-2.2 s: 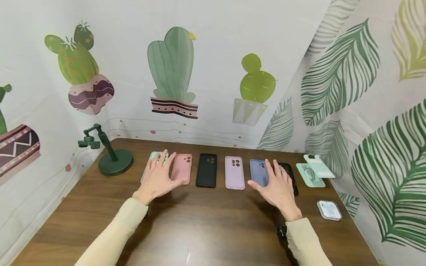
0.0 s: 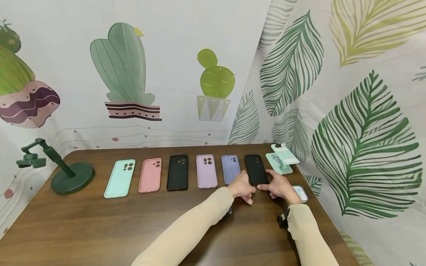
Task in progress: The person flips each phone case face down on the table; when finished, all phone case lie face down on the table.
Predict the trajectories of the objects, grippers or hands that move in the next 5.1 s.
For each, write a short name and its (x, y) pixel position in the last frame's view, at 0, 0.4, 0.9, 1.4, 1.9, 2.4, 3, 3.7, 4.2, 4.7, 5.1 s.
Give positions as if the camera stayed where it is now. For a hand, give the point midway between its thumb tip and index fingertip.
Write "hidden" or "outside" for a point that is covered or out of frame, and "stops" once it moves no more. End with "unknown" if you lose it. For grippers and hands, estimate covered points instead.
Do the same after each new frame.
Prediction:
left hand: (253, 186) (251, 182) (254, 182) (260, 179) (269, 183) (269, 183) (260, 170) (256, 172) (256, 177) stops

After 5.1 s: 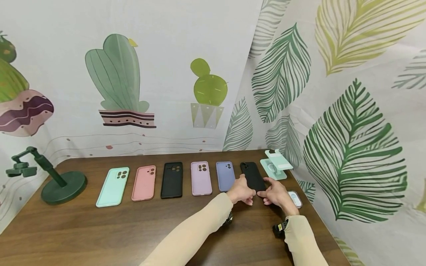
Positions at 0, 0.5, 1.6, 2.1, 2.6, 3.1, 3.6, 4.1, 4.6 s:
left hand: (250, 184) (235, 185) (223, 187) (224, 188) (225, 188) (228, 185) (233, 182) stops
right hand: (263, 187) (255, 183) (233, 185) stops

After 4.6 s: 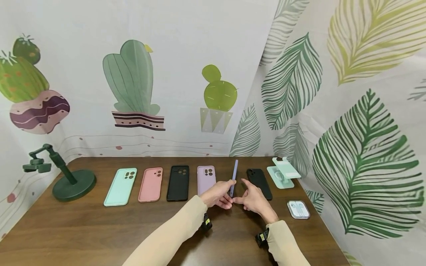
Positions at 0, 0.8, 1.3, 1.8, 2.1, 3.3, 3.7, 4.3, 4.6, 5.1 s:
left hand: (236, 186) (230, 179) (231, 188) (230, 191) (230, 192) (203, 193) (201, 192) (202, 192) stops
right hand: (239, 190) (238, 193) (240, 193) (241, 192) (241, 192) (218, 192) (215, 192) stops

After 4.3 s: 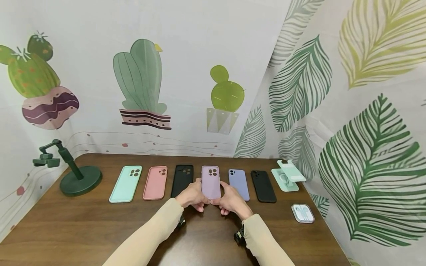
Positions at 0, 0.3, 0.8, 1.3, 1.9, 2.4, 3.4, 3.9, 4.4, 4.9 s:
left hand: (206, 192) (207, 192) (208, 193) (214, 190) (214, 190) (216, 192) (206, 178) (203, 181) (209, 192) (208, 193)

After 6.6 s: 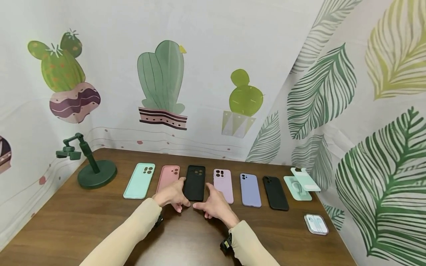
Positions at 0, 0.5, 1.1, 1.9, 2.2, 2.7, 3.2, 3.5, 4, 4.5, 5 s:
left hand: (188, 193) (190, 196) (190, 193) (193, 191) (196, 190) (196, 188) (197, 187) (197, 187) (198, 187) (198, 187) (193, 178)

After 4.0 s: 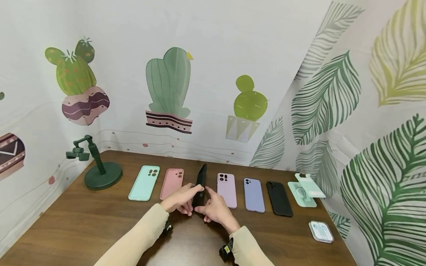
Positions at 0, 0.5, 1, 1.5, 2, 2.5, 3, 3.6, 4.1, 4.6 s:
left hand: (202, 190) (202, 190) (197, 181) (194, 181) (192, 184) (193, 195) (193, 196) (175, 194) (162, 193) (163, 192)
right hand: (201, 198) (201, 199) (201, 199) (201, 199) (203, 199) (204, 198) (204, 198) (192, 197) (176, 198) (174, 195)

